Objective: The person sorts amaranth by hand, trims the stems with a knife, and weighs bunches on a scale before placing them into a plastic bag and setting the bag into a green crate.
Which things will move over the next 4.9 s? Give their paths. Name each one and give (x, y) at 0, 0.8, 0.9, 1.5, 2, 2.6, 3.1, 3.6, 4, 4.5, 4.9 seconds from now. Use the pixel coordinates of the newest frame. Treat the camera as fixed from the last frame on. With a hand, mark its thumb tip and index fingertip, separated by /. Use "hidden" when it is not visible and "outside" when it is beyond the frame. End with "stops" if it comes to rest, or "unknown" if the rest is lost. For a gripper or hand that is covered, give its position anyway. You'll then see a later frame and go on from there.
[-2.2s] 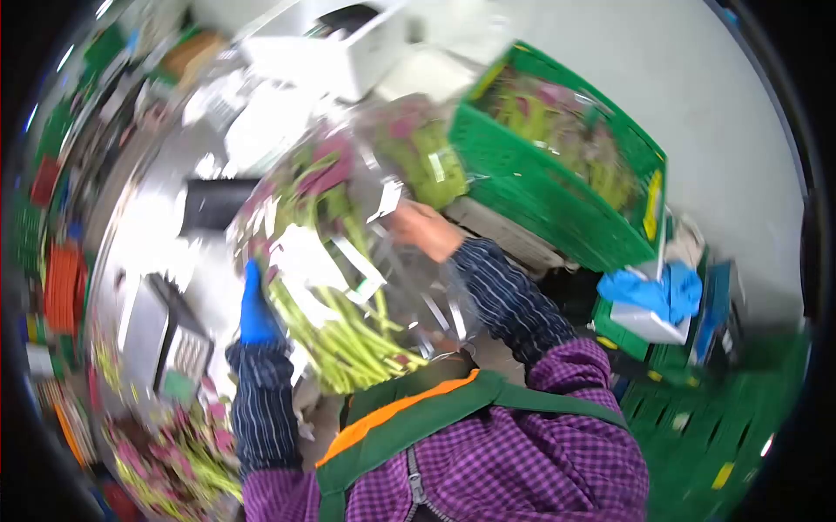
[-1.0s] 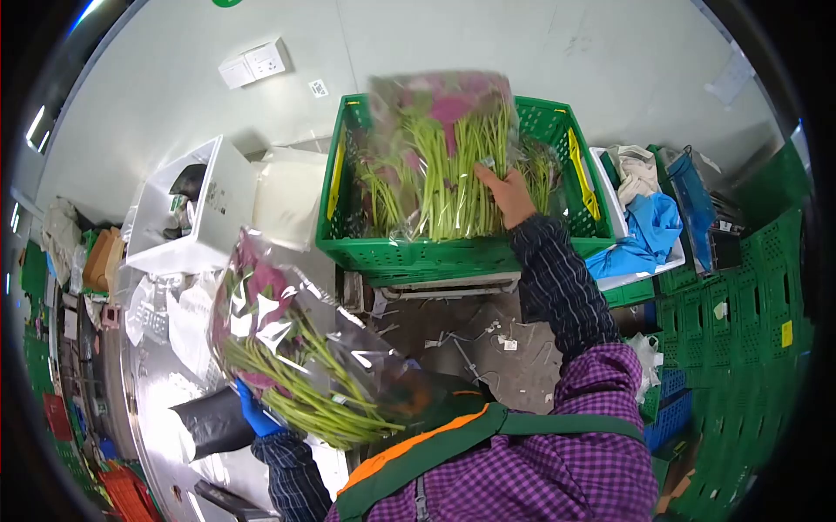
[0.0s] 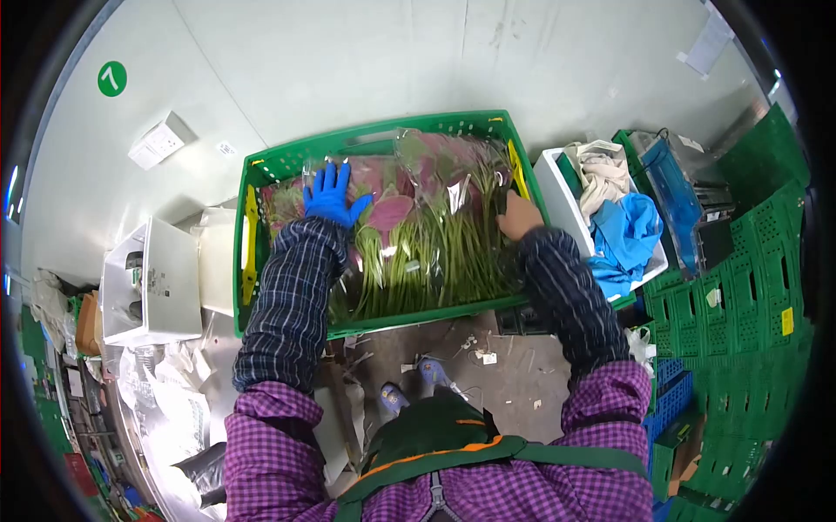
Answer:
left hand: (369, 200)/(344, 161) (315, 454)/(304, 440) (311, 504)/(302, 497) outside outside outside outside unknown
right hand: (494, 223)/(510, 195) (345, 259)/(333, 235) (291, 351)/(284, 340) outside outside outside unknown

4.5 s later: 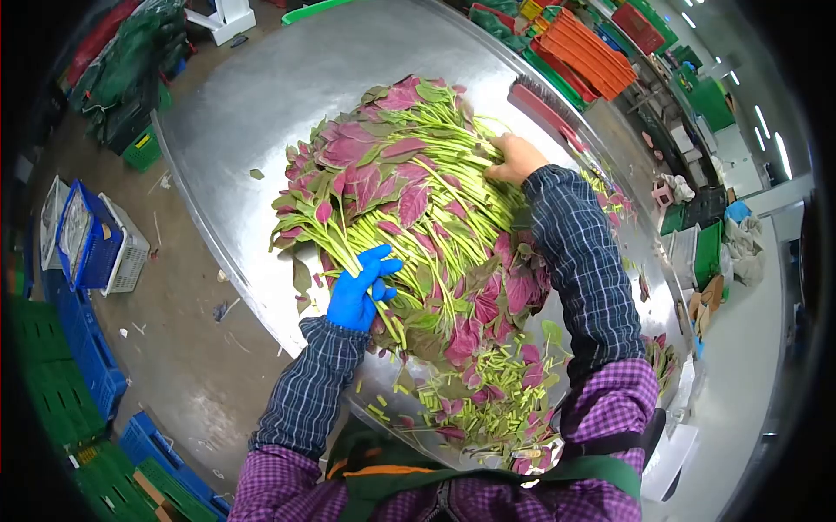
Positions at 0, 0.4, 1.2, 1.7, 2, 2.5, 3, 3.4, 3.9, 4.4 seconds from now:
bunch of red amaranth: (342, 251) (359, 197) (375, 188) (393, 193) (384, 219) (367, 232) (357, 248) (353, 257) (345, 270) (345, 280)
left hand: (373, 263)/(384, 250) (409, 220)/(414, 204) (422, 202)/(426, 195) (409, 198)/(422, 199) (390, 226)/(400, 227) (383, 248)/(394, 240) (363, 268)/(374, 241) (341, 285)/(364, 240) (333, 288)/(361, 239) (339, 303)/(369, 262)
right hand: (489, 172)/(494, 148) (495, 139)/(505, 120) (475, 199)/(486, 184) (414, 271)/(433, 238) (440, 223)/(458, 205) (393, 272)/(400, 264) (395, 285)/(404, 267) (395, 264)/(382, 271) (486, 302)/(510, 263) (581, 389)/(577, 382)

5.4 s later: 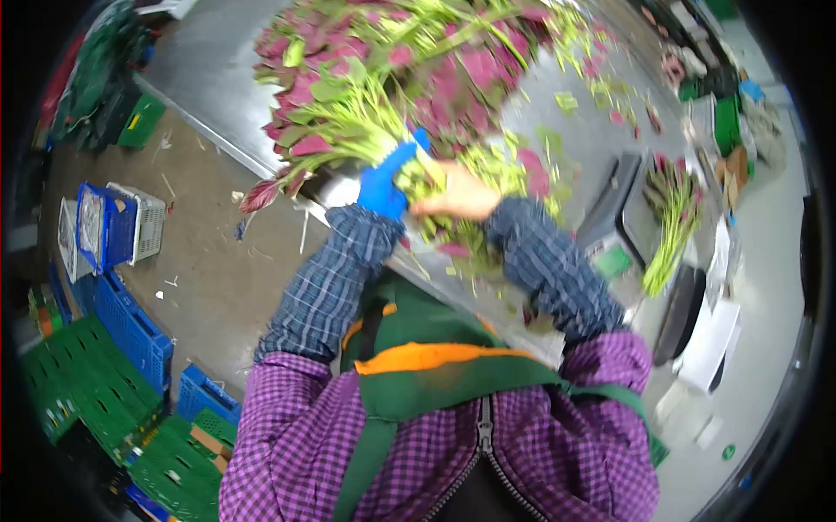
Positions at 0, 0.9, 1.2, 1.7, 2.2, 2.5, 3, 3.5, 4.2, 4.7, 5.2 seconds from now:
bunch of red amaranth: (366, 137) (497, 278) (495, 271) (502, 273) (515, 278) (567, 321) (511, 291) (498, 276) (514, 320) (511, 326) (516, 336)
small knife: hidden (523, 286) (573, 276) (553, 292) (538, 308) (539, 298) (539, 284) stops
left hand: (407, 149)/(406, 133) (530, 275)/(525, 253) (526, 274)/(519, 252) (523, 284)/(522, 258) (544, 275)/(542, 254) (614, 252)/(600, 235) (504, 310)/(503, 297) (482, 295)/(488, 280) (497, 358)/(508, 310) (501, 361)/(507, 319) (504, 374)/(511, 329)
right hand: (413, 215)/(408, 182) (549, 298)/(552, 284) (583, 301)/(574, 294) (583, 300)/(562, 307) (560, 319)/(549, 324) (595, 351)/(605, 278) (522, 311)/(510, 303) (513, 294)/(502, 293) (597, 351)/(604, 332) (572, 326)/(573, 310) (601, 256)/(604, 242)

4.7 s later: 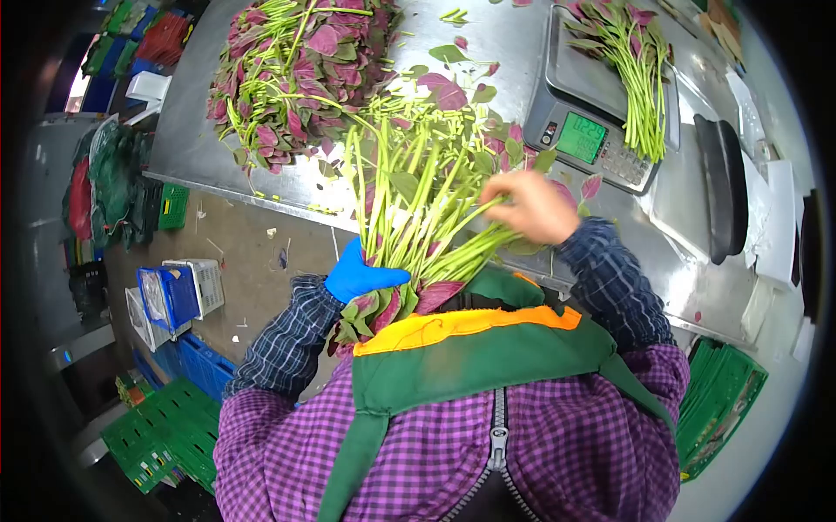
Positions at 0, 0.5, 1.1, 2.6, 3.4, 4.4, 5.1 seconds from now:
bunch of red amaranth: (408, 235) (418, 243) (411, 251) (410, 252) (431, 278) (459, 165) (484, 163)
left hand: (405, 276)/(406, 229) (411, 290)/(414, 239) (402, 290)/(404, 243) (398, 289)/(398, 243) (420, 300)/(450, 263) (474, 197)/(482, 187) (517, 203)/(516, 188)
right hand: (490, 212)/(489, 195) (479, 117)/(488, 103) (459, 159)/(452, 150) (518, 177)/(509, 164) (465, 260)/(436, 234) (467, 223)/(474, 186) (539, 204)/(532, 193)

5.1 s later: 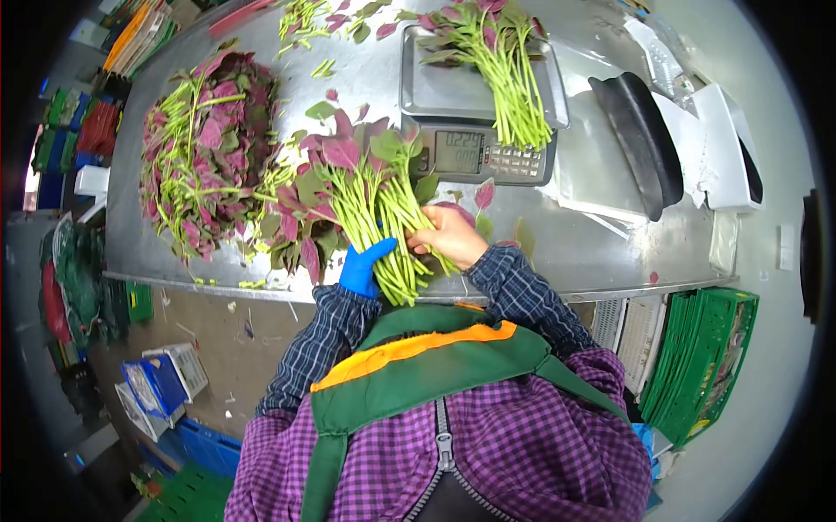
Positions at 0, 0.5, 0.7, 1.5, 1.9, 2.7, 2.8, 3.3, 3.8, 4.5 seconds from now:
bunch of red amaranth: (503, 65) (503, 65) (503, 65) (503, 65) (503, 65) (503, 65) (503, 65) (488, 41) (647, 139) (637, 195)
bunch of red amaranth: (366, 209) (374, 219) (377, 215) (350, 213) (327, 228) (331, 226) (334, 228) (339, 224) stops
black wrapping sheet: (640, 141) (640, 141) (640, 141) (640, 141) (639, 132) (636, 204) (636, 204) (636, 204) (636, 204) (607, 231)
left hand: (390, 242)/(392, 226) (403, 246)/(398, 230) (407, 249)/(403, 233) (386, 251)/(376, 241) (362, 267)/(351, 257) (354, 283)/(342, 263) (353, 282)/(340, 262) (465, 233)/(470, 219) (618, 221)/(612, 188) (591, 209)/(588, 196)
right hand: (412, 236)/(406, 227) (406, 267)/(395, 241) (411, 258)/(410, 238) (517, 91)/(515, 85) (638, 170)/(664, 154) (539, 123)/(570, 101) (531, 115)/(570, 91) (512, 93)/(528, 77) (643, 192)/(631, 185) (661, 233)/(659, 224)

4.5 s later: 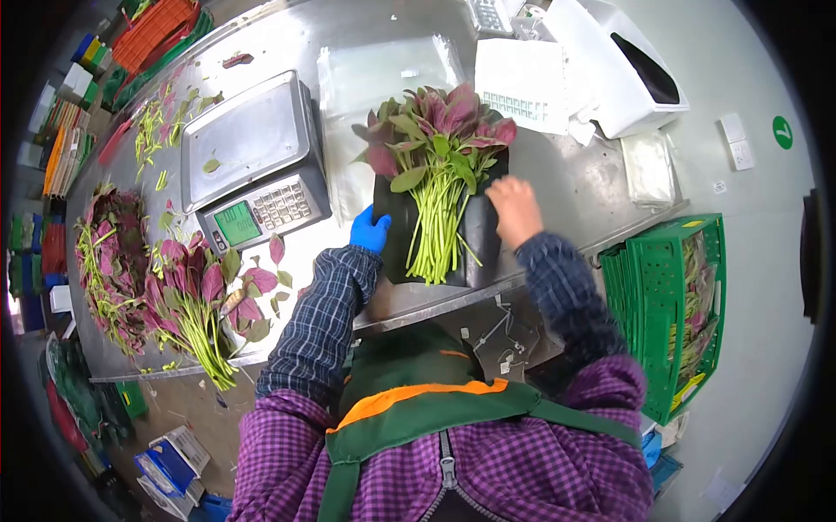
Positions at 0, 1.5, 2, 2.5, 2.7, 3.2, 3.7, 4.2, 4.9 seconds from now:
bunch of red amaranth: (440, 176) (482, 178) (430, 190) (456, 241) (469, 228) (526, 235) (430, 244) (425, 240) (358, 302)
black wrapping sheet: (438, 228) (494, 262) (449, 272) (428, 212) (431, 187) (480, 158) (418, 236) (416, 228) (414, 293)
clear plastic bag: (385, 91) (385, 91) (405, 124) (404, 145) (411, 148) (483, 91) (433, 228) (412, 214) (410, 286)
left hand: (389, 217)/(386, 204) (463, 248)/(456, 234) (405, 165)/(406, 159) (397, 220)/(383, 202) (354, 206)/(357, 200) (375, 166)/(375, 153) (414, 303)/(403, 271) (389, 308)/(387, 303) (293, 340)/(317, 234)
right hand: (496, 207)/(491, 196) (503, 311)/(524, 249) (471, 319)/(494, 259) (435, 239)/(438, 209) (445, 219)/(447, 189) (502, 217)/(508, 170) (468, 283)/(469, 261) (493, 264)/(482, 271) (477, 233)/(468, 255)

